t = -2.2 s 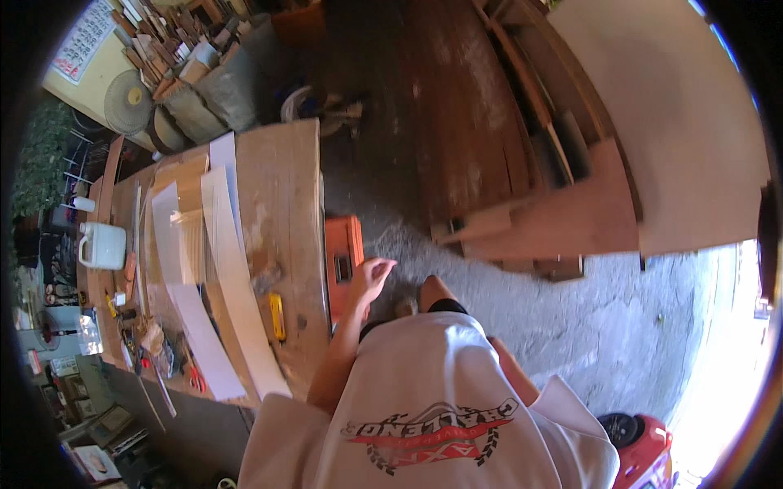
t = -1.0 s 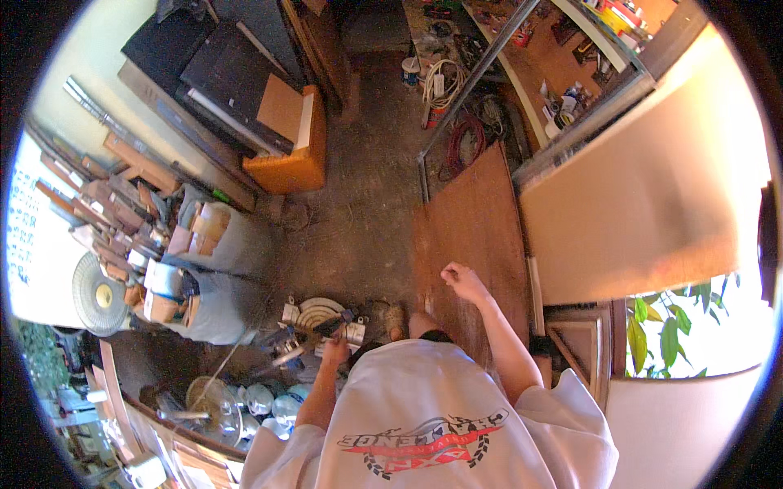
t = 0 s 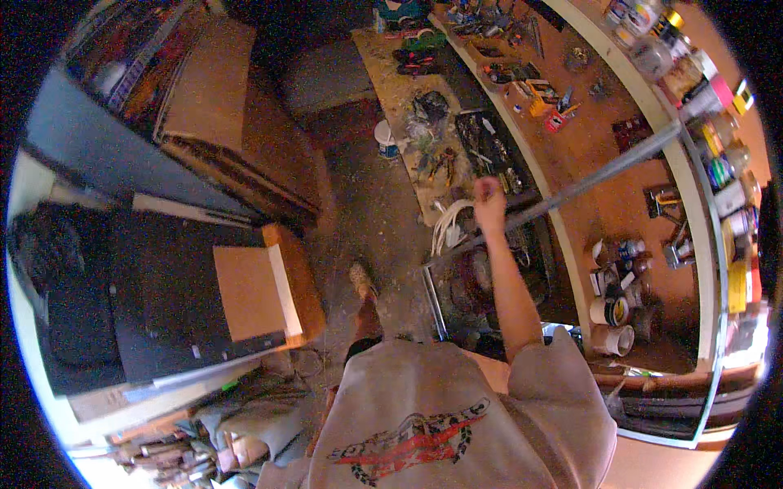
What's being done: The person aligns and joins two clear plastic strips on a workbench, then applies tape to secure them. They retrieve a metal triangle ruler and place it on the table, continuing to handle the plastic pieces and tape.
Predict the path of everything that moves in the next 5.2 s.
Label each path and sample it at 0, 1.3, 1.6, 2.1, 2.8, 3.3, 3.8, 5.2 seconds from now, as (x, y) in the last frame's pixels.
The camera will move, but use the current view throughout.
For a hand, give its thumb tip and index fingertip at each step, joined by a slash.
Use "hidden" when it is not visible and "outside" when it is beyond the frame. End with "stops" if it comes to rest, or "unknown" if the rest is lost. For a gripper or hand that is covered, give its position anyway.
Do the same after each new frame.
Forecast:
metal triangle ruler: hidden hidden hidden (559, 82) (433, 349) outside outside outside
left hand: (345, 379)/(347, 379) (300, 197)/(312, 202) (308, 193)/(317, 200) (324, 176)/(325, 181) (402, 347)/(418, 347) outside outside outside
right hand: (477, 181)/(480, 181) (551, 64)/(558, 56) (549, 63)/(557, 52) (554, 103)/(574, 91) (375, 331)/(390, 341) outside outside outside

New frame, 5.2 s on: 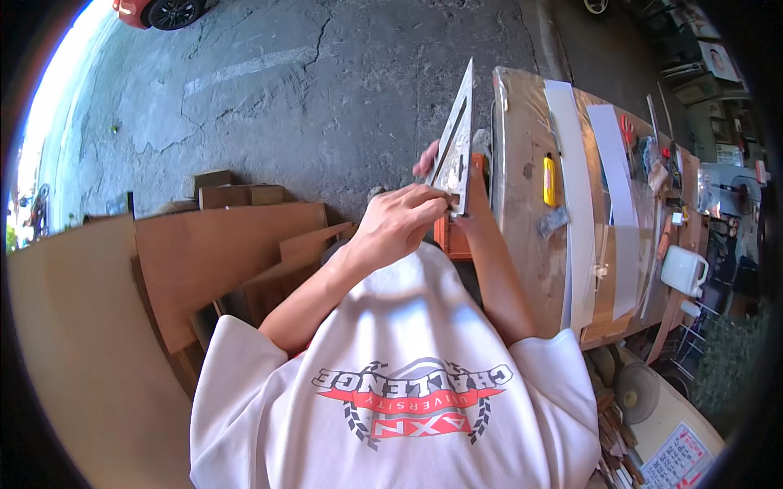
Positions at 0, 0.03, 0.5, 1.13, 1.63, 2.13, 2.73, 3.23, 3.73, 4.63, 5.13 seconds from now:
metal triangle ruler: (456, 149) (455, 132) outside outside outside outside (692, 30) (707, 55) (722, 92) (738, 132) (740, 140)
left hand: (434, 226)/(439, 224) (432, 203)/(439, 200) (451, 13)/(467, 7) outside outside outside (679, 13)/(680, 16) (699, 48)/(700, 48) (717, 85)/(720, 86) (736, 126)/(737, 128) (738, 134)/(739, 137)
right hand: (446, 165)/(435, 162) (449, 142)/(438, 142) outside/(502, 3) outside outside (672, 11)/(671, 12) (706, 53)/(703, 49) (710, 65)/(714, 69) (722, 104)/(725, 105) (743, 156)/(744, 157) (741, 150)/(741, 150)

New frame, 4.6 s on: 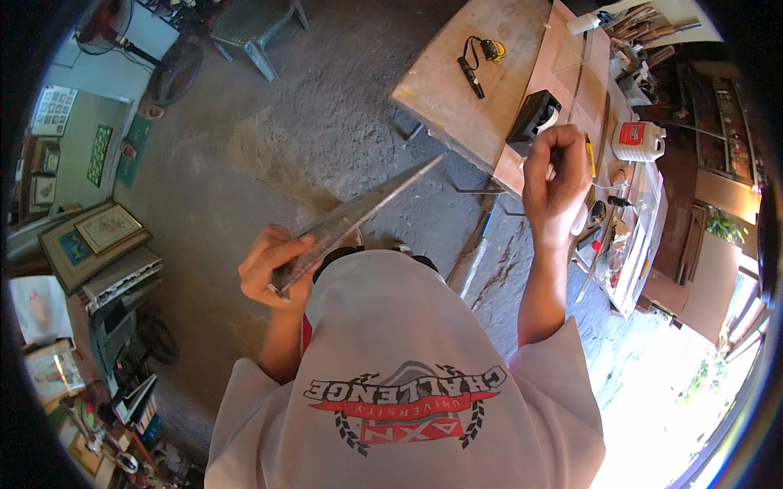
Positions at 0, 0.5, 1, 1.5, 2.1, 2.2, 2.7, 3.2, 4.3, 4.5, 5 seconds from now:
metal triangle ruler: (349, 224) (342, 176) (452, 144) (518, 119) (503, 78) (503, 72) (516, 65) (534, 73) stops
clear plastic strip: hidden hidden hidden (548, 137) (548, 137) (548, 137) (548, 137) (548, 137) (551, 142) (556, 148) (568, 147)
left hand: (328, 251)/(307, 235) (315, 201)/(294, 182) (437, 180)/(446, 164) (501, 129)/(493, 116) (486, 89)/(486, 90) (489, 77)/(485, 76) (520, 58)/(514, 51) (543, 77)/(532, 73) (550, 144)/(551, 131) (555, 152)/(557, 138) (569, 165)/(567, 148)
right hand: (521, 149)/(529, 147) (457, 153)/(455, 150) (514, 116)/(500, 128) (545, 113)/(548, 115) (533, 88)/(542, 93) (535, 89)/(542, 97) (505, 221)/(506, 226) (560, 219)/(566, 222) (547, 209)/(560, 187) (552, 213)/(565, 191) (573, 154)/(572, 151)

